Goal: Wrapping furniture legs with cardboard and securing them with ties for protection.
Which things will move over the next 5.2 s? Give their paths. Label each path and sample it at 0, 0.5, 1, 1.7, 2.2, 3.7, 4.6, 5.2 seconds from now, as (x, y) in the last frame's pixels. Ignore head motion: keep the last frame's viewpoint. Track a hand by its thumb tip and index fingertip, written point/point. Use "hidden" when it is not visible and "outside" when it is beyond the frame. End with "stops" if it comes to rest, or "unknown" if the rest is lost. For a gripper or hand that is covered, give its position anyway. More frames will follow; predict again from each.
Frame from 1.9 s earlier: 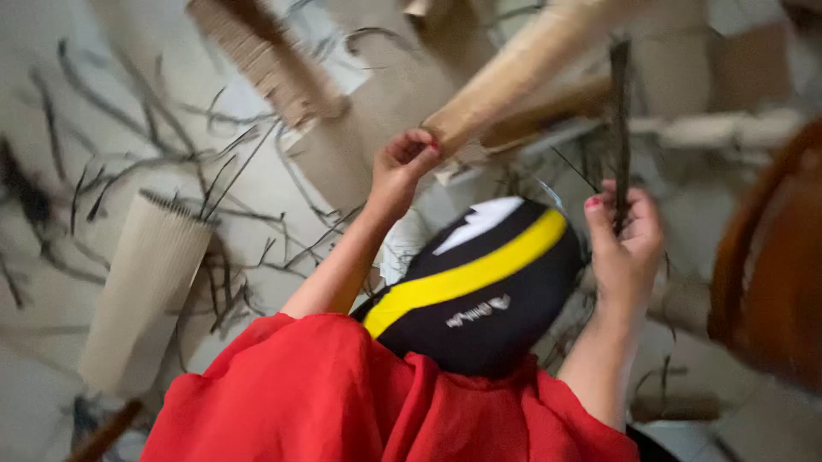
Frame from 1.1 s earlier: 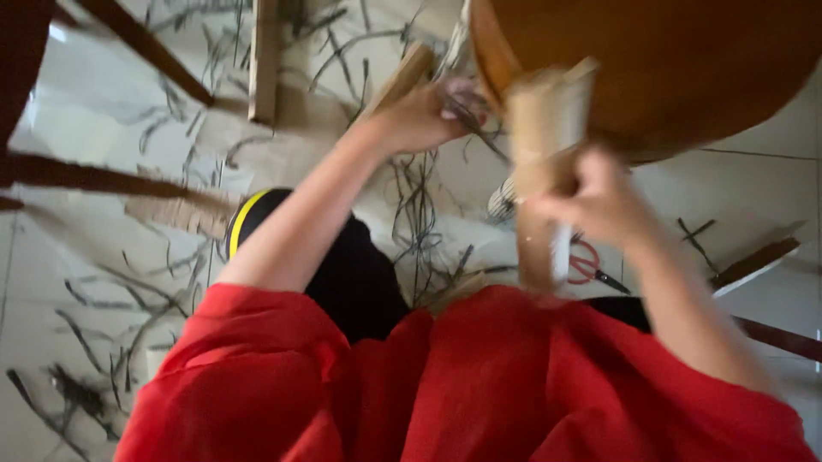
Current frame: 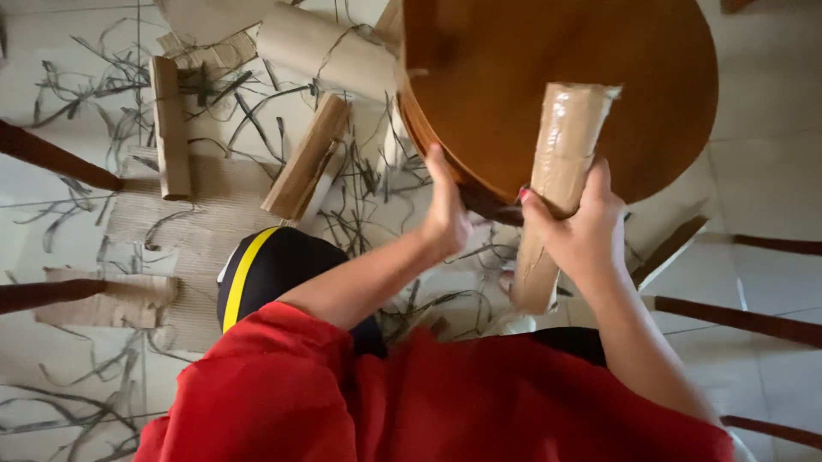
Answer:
brown cardboard sleeve: (559, 186) (538, 190) (534, 165) (503, 178) (495, 172) (566, 137) (509, 108) (524, 105)
gray plastic raffia tie: hidden (497, 247) hidden hidden hidden (669, 128) (592, 126) (593, 157)
wooden chair with round seat: (555, 90) (573, 100) (601, 140) (601, 174) (615, 153) (630, 156) stops
left hand: (432, 125)/(465, 159) (470, 192)/(514, 210) (515, 193)/(503, 203) (467, 135)/(468, 104) (485, 172)/(489, 124) (516, 125)/(514, 98) (459, 124)/(455, 98) (484, 138)/(483, 62)
right hand: (521, 201)/(572, 164) (510, 201)/(546, 161) (511, 199)/(531, 167) (489, 208)/(530, 159) (479, 209)/(508, 172) (584, 118)/(677, 108) (624, 104)/(638, 65) (615, 125)/(630, 125)

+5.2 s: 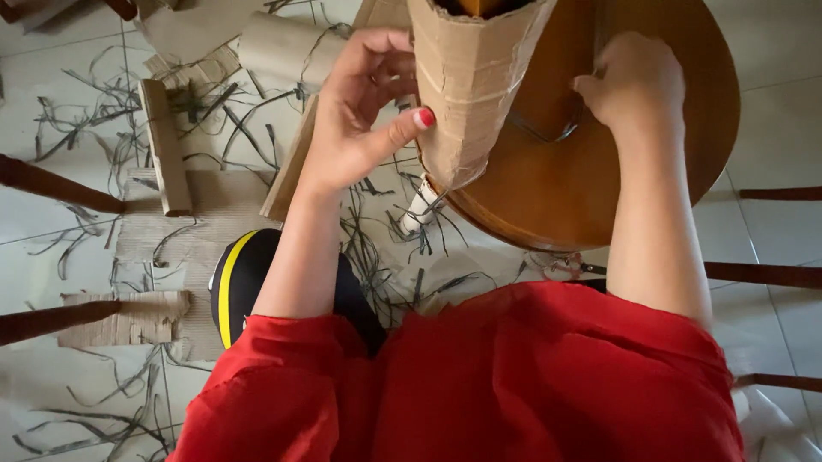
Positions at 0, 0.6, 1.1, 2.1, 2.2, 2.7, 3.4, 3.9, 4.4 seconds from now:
brown cardboard sleeve: (469, 83) (477, 83) (478, 88) (455, 89) (451, 91) (449, 78) (458, 79) stops
gray plastic raffia tie: (572, 124) (499, 102) (395, 69) (326, 169) (310, 157) (473, 139) (515, 157) (475, 139) (519, 146)
left hand: (432, 124)/(415, 45) (452, 130)/(432, 47) (458, 130)/(422, 33) (436, 155)/(443, 131) (425, 159)/(454, 132) (472, 152)/(503, 107) (421, 160)/(440, 127) (422, 187)/(448, 163) (445, 116)/(429, 122)
right hand: (589, 87)/(605, 85) (587, 25)/outside (564, 88)/(571, 78) (490, 112)/(531, 105) (493, 109)/(532, 108) (515, 157)/(522, 138) (636, 201)/(621, 147) (519, 132)/(503, 99) (527, 97)/(523, 101)

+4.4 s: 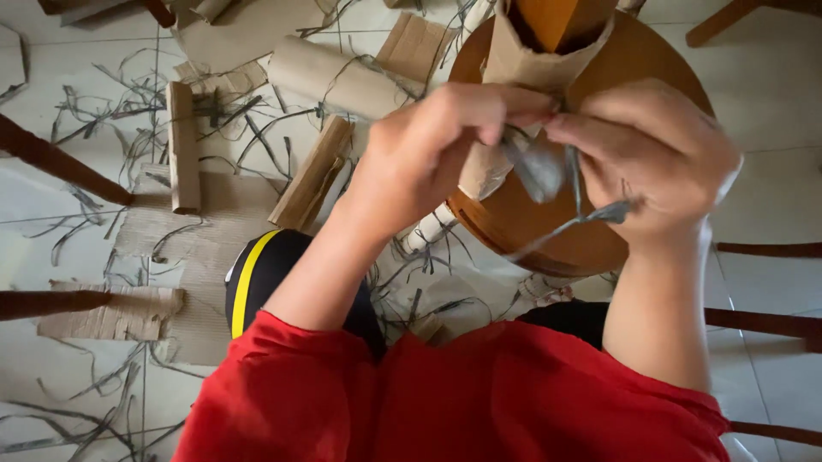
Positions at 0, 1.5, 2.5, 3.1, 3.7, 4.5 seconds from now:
gray plastic raffia tie: (552, 160) (556, 138) (528, 170) (514, 123) (533, 130) (541, 139)
left hand: (496, 126)/(489, 126) (547, 175)/(555, 168) (510, 184)/(509, 192) (404, 113)/(416, 132) (519, 144)/(531, 139) (508, 150)/(523, 141)
right hand: (560, 122)/(557, 124) (552, 116)/(582, 124) (547, 173)/(553, 169) (605, 75)/(598, 96) (577, 123)/(597, 106) (596, 157)/(625, 149)

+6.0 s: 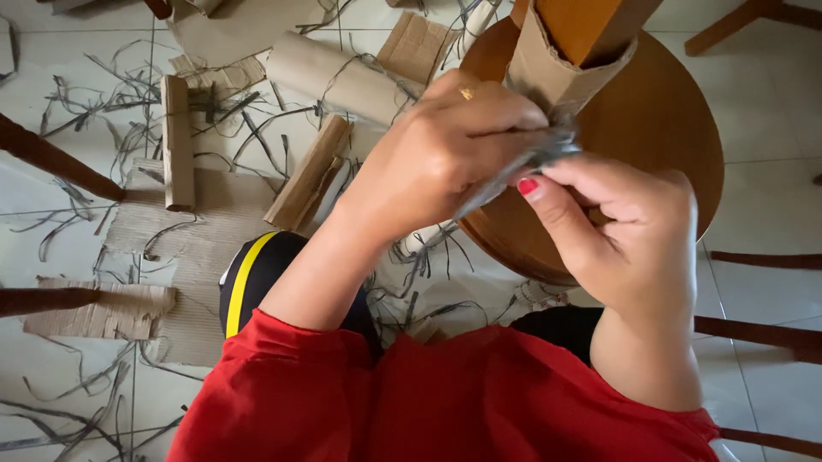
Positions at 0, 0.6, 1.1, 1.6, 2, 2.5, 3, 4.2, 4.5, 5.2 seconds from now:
gray plastic raffia tie: (550, 145) (555, 137) (560, 143) (542, 152) (543, 144) (564, 121) (543, 119) (551, 130) (546, 127) (555, 121)
left hand: (530, 165)/(546, 141) (536, 154)/(547, 126) (528, 145)/(543, 129) (519, 140)/(544, 135) (532, 145)/(545, 122) (543, 131)/(526, 90) (532, 131)/(508, 88) (508, 141)/(479, 95) (491, 133)/(491, 106) (513, 154)/(509, 145)
right hand: (530, 186)/(534, 173) (573, 154)/(601, 132) (662, 206)/(673, 144) (562, 164)/(615, 157) (546, 132)/(567, 140) (569, 127)/(585, 123) (558, 119)/(559, 125) (588, 125)/(611, 125) (599, 116)/(621, 116) (585, 146)/(600, 134)

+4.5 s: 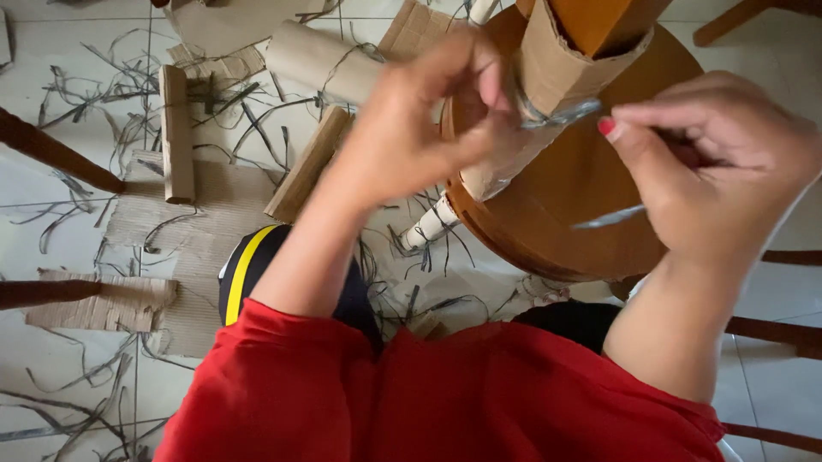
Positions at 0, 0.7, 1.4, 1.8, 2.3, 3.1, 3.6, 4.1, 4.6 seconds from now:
left hand: (494, 126)/(494, 97) (516, 146)/(512, 137) (529, 128)/(527, 117) (530, 133)/(521, 119) (515, 153)/(514, 137) (503, 149)/(505, 129) (520, 145)/(510, 131) (511, 136)/(512, 127) (514, 138)/(511, 136)
right hand: (604, 109)/(627, 110) (590, 140)/(605, 128) (572, 141)/(587, 131) (572, 140)/(587, 131) (568, 138)/(591, 131) (589, 98)/(674, 67) (583, 121)/(617, 109) (580, 120)/(613, 109) (573, 126)/(610, 118)

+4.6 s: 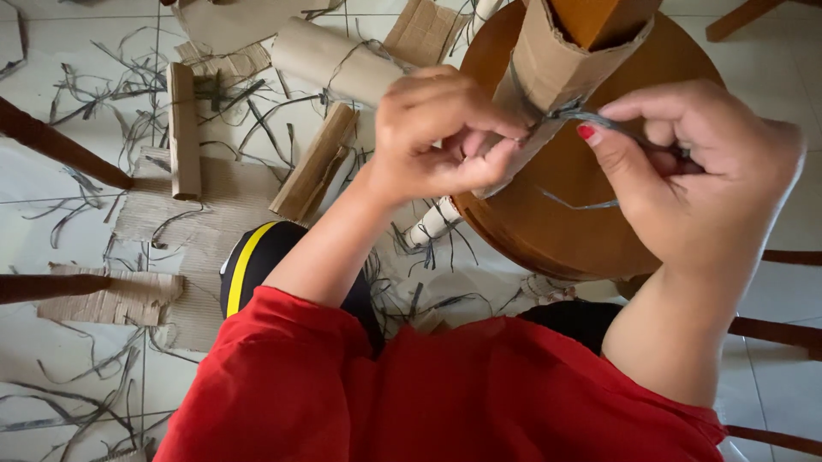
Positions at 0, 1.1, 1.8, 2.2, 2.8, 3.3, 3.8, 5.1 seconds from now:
gray plastic raffia tie: (563, 112) (559, 122) (547, 102) (547, 106) (547, 101) (550, 100) (551, 98) (648, 98)
left hand: (517, 135)/(514, 134) (510, 152)/(512, 144) (504, 130)/(507, 120) (506, 138)/(509, 130) (503, 146)/(510, 136) (509, 145)/(506, 135) (500, 145)/(509, 134) (590, 318)/(639, 321)
right hand: (577, 123)/(615, 114) (608, 98)/(638, 102) (590, 133)/(611, 126) (614, 76)/(629, 95) (606, 107)/(617, 105) (579, 150)/(593, 132) (578, 151)/(592, 132) (659, 301)/(659, 285)

